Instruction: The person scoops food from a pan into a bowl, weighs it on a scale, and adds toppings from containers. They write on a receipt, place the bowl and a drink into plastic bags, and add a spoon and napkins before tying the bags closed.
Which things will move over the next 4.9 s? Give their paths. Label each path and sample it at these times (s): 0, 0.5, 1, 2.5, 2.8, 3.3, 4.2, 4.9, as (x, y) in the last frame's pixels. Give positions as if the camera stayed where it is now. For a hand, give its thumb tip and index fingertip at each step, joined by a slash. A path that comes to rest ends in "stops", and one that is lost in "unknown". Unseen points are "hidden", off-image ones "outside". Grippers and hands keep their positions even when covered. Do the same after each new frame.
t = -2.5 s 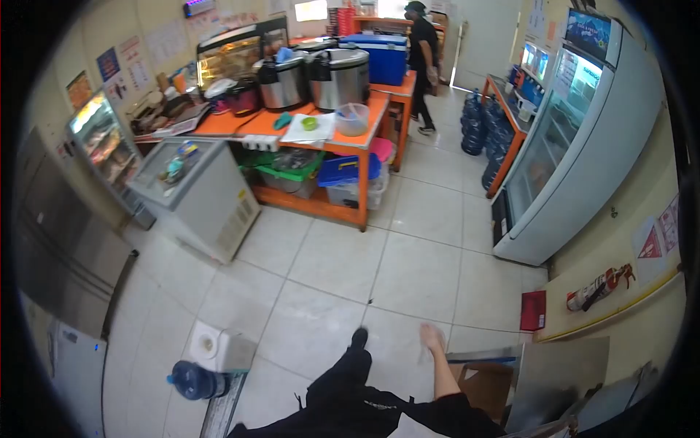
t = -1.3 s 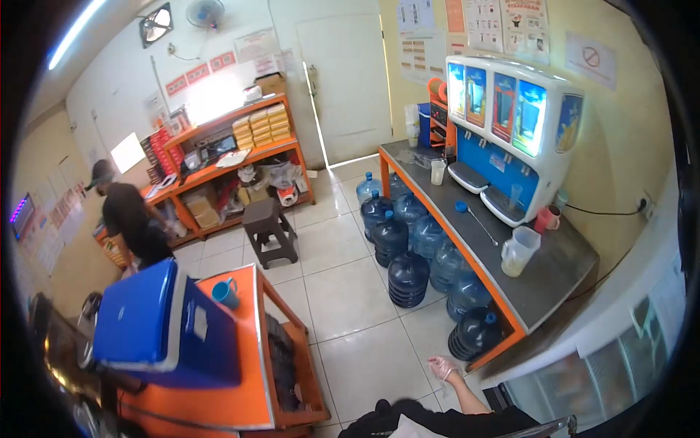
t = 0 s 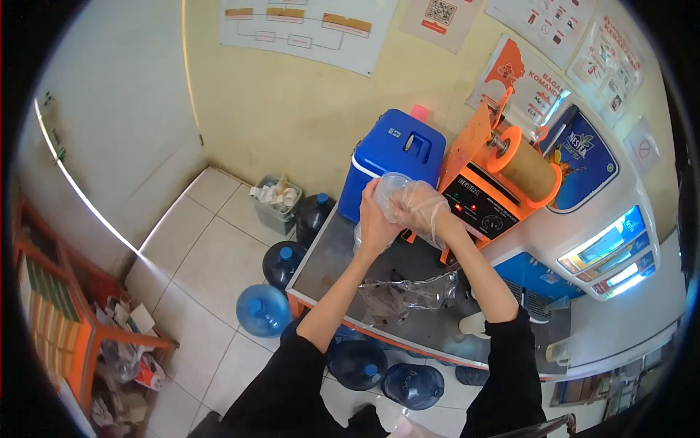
clear plastic cup: (393, 195) (445, 222) (519, 402) outside hidden hidden hidden hidden
left hand: (409, 213)/(375, 181) (409, 231)/(374, 188) (513, 418)/(526, 387) outside unknown
right hand: (394, 208)/(401, 206) (481, 226)/(482, 224) outside/(495, 437) unknown

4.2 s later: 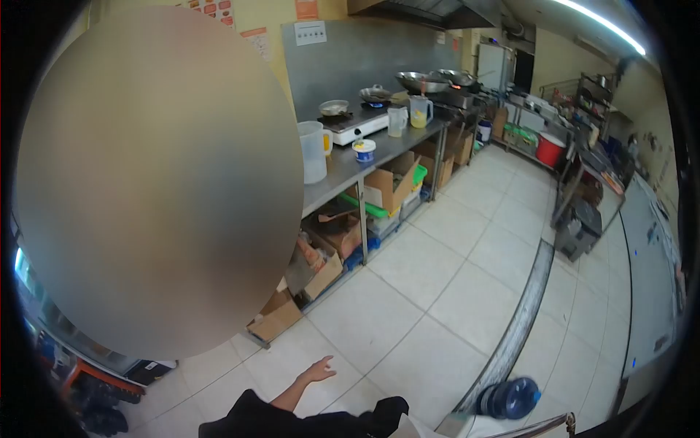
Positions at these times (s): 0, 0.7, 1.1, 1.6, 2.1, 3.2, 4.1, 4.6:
white divided food tray with egg: (364, 145) (364, 145) (364, 145) (364, 145) (364, 145) (365, 147) (365, 147) (355, 156)
left hand: (335, 373)/(330, 355) (376, 197)/(371, 196) (366, 140)/(361, 137) (362, 135)/(358, 140) (360, 145)/(355, 151) (365, 148)/(359, 152) (361, 148)/(358, 151) (357, 157)/(352, 159)
right hand: (505, 407)/(521, 402) (416, 140)/(415, 137) (400, 94)/(400, 90) (403, 82)/(403, 81) (391, 87)/(391, 86) (408, 118)/(404, 116) (406, 142)/(407, 144) (356, 143)/(351, 143)

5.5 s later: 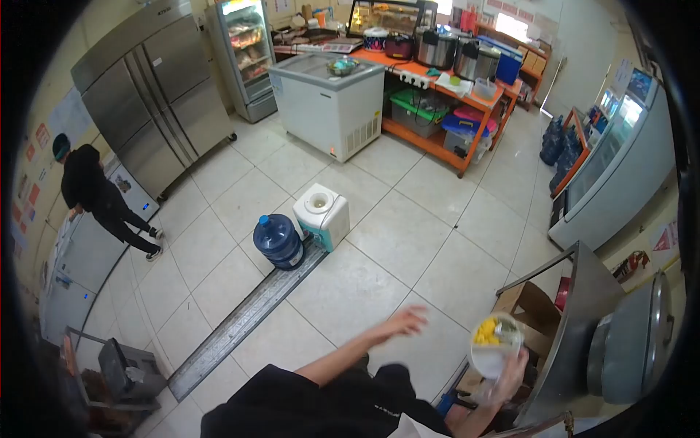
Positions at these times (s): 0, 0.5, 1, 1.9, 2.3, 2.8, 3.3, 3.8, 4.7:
white divided food tray with egg: (495, 343) (436, 151) (371, 83) (349, 54) (344, 47) (346, 43) (347, 44) (318, 34) (251, 77)
digital scale with pink keypad: (341, 45) (341, 45) (341, 45) (341, 45) (341, 45) (341, 45) (343, 48) (320, 36) (258, 81)
left hand: (420, 321)/(425, 311) (306, 251)/(302, 246) (311, 187)/(306, 188) unknown
right hand: (513, 351)/(516, 347) (452, 144)/(453, 142) (381, 74)/(381, 74) unknown

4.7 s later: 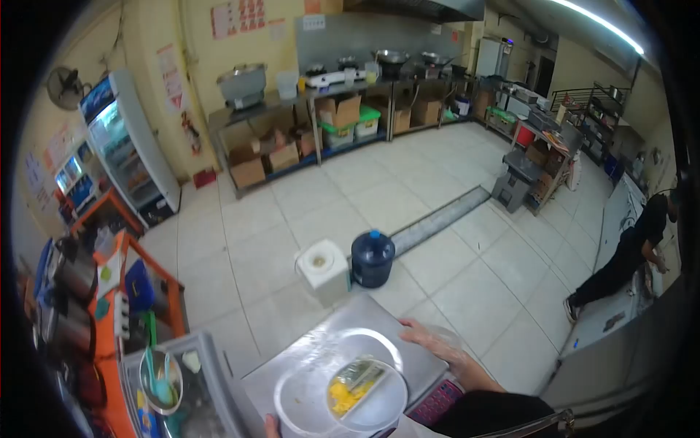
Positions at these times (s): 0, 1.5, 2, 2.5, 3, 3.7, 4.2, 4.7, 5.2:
white divided food tray with egg: (367, 394) (358, 94) (319, 85) (315, 91) (321, 86) (321, 82) stops
blue paper bowl of rice: hidden (323, 89) (323, 89) (323, 89) (338, 91) (340, 83) stops
digital scale with pink keypad: (348, 383) (354, 103) (315, 93) (311, 99) (317, 95) (319, 90) (313, 91) stops
left hand: (267, 388)/(278, 383) (329, 103)/(328, 107) (301, 90)/(302, 96) (295, 93)/(296, 100) (300, 88)/(301, 95) (301, 86)/(303, 91) (297, 86)/(298, 93) (298, 90)/(298, 95) (289, 93)/(286, 97)
right hand: (401, 335)/(396, 323) (366, 83)/(365, 88) (324, 79)/(324, 83) (326, 87)/(327, 91) (342, 90)/(344, 91) (336, 83)/(338, 85) stops

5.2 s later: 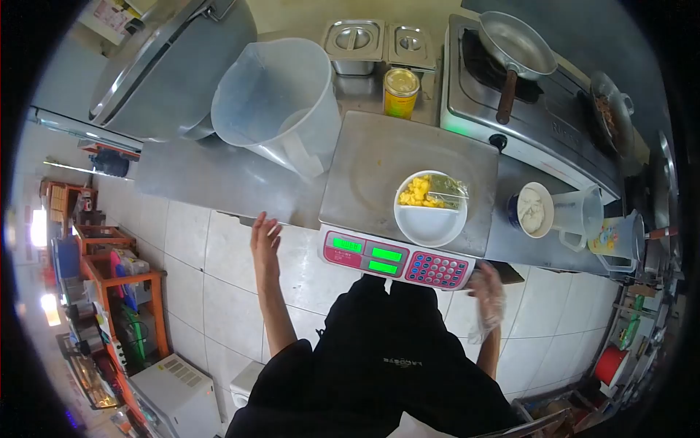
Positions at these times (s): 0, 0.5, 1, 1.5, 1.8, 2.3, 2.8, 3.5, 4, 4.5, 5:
white divided food tray with egg: (431, 208) (431, 208) (431, 208) (431, 210) (425, 204) (417, 189) (404, 181) (447, 155) (568, 113) (610, 80) (630, 101)
slotted metal spatula: (622, 164) (622, 164) (622, 164) (622, 164) (622, 164) (617, 165) (608, 173) (648, 139) (623, 146) (639, 154) (659, 146)
portion of cooked sliced meat: (606, 117) (606, 117) (606, 117) (606, 117) (606, 117) (606, 117) (606, 117) (606, 117) (601, 111) (623, 121) (646, 102)
left hand: (265, 222)/(265, 212) (253, 236)/(251, 228) (261, 224)/(256, 217) (408, 181)/(412, 169) (399, 187)/(398, 180) (395, 199)/(387, 188) (379, 186)/(373, 183) (435, 172)/(423, 159) (562, 123)/(551, 109) (611, 91)/(599, 78) (630, 112)/(621, 98)
right hand: (475, 282)/(485, 262) (455, 279)/(472, 258) (456, 277)/(473, 260) (518, 302)/(522, 278) (642, 195)/(642, 192) (605, 182)/(613, 182) (588, 212)/(595, 208) (658, 176)/(658, 177) (634, 175)/(631, 171) (651, 187)/(646, 186) (671, 189)/(668, 182)

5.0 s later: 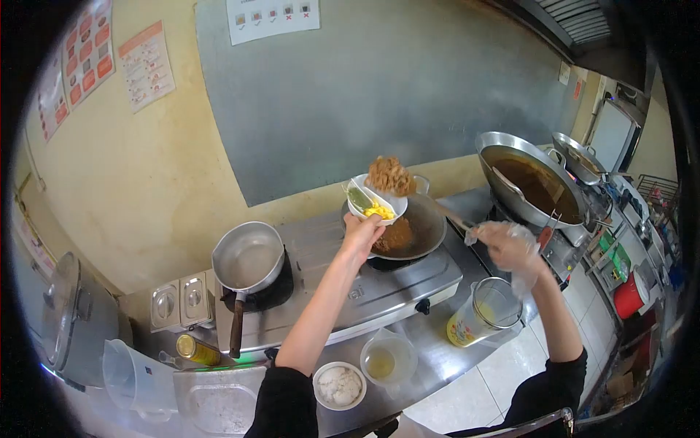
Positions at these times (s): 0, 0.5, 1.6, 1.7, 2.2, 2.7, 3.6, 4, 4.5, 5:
white divided food tray with egg: (376, 199) (376, 190) (266, 342) (247, 392) (216, 422) (216, 422) (289, 412) (336, 384) outside hidden
blue paper bowl of rice: (339, 385) (339, 385) (339, 385) (339, 385) (339, 385) (339, 385) (339, 385) (344, 389) outside hidden
slotted metal spatula: (435, 206) (428, 198) (422, 245) (409, 260) hidden hidden (401, 265) (401, 265) hidden hidden
portion of cooked sliced meat: (390, 177) (388, 177) (278, 323) (254, 378) (219, 413) (219, 413) (289, 404) (340, 377) (332, 437) hidden
left hand: (377, 216)/(366, 207) (387, 211)/(364, 198) (274, 381)/(261, 352) (259, 425)/(247, 401) outside outside (274, 425)/(264, 411) (317, 396)/(308, 383) outside unknown
right hand: (482, 236)/(474, 232) (477, 243)/(473, 246) (440, 253)/(447, 249) (426, 266)/(436, 245) (302, 437)/(301, 419) outside/(284, 435) (309, 428)/(310, 402) (359, 399)/(369, 387) outside/(349, 426) unknown

